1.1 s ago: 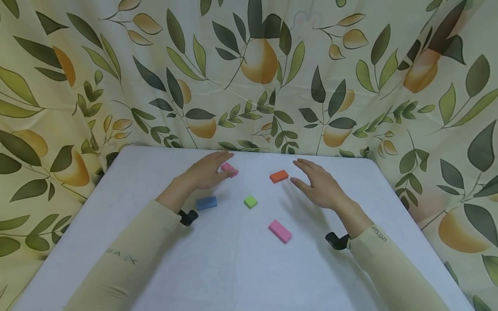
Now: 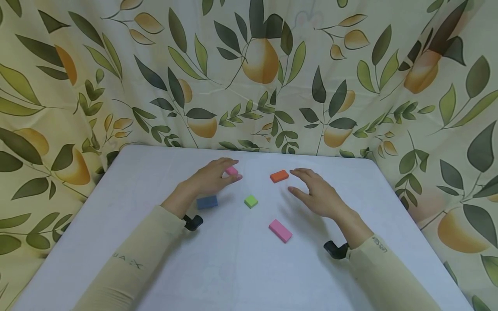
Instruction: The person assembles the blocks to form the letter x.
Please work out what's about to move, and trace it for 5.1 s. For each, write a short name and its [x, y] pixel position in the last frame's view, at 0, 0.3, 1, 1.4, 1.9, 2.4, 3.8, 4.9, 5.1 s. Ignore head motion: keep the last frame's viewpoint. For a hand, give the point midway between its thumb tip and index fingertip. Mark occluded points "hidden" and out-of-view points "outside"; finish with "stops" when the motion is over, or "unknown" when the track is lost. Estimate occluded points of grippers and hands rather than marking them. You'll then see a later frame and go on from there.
left hand: [249, 169] [251, 173] [255, 177] [256, 179] [257, 184] [258, 190] [261, 197] unknown
right hand: [298, 181] [298, 184] [297, 192] [297, 198] [296, 206] [295, 215] [288, 230] stops

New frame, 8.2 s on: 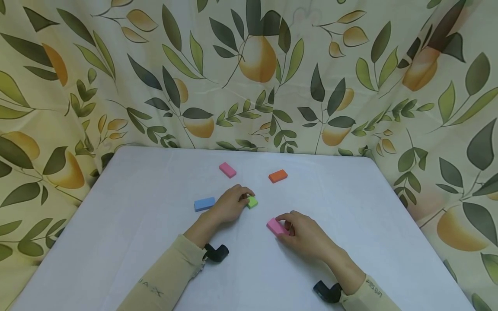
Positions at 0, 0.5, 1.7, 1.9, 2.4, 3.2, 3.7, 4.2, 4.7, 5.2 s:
right hand: [286, 229] [286, 228] [284, 226] [283, 226] [283, 226] [282, 225] [281, 225] stops

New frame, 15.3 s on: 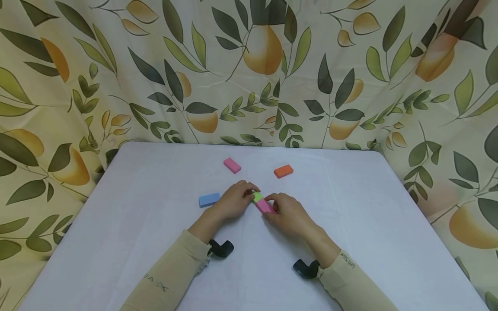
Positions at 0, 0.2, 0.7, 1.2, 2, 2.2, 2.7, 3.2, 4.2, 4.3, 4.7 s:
left hand: [266, 194] [266, 194] [266, 194] [266, 194] [266, 194] [266, 194] [265, 194] [265, 194] [259, 192] [257, 192] [250, 193]

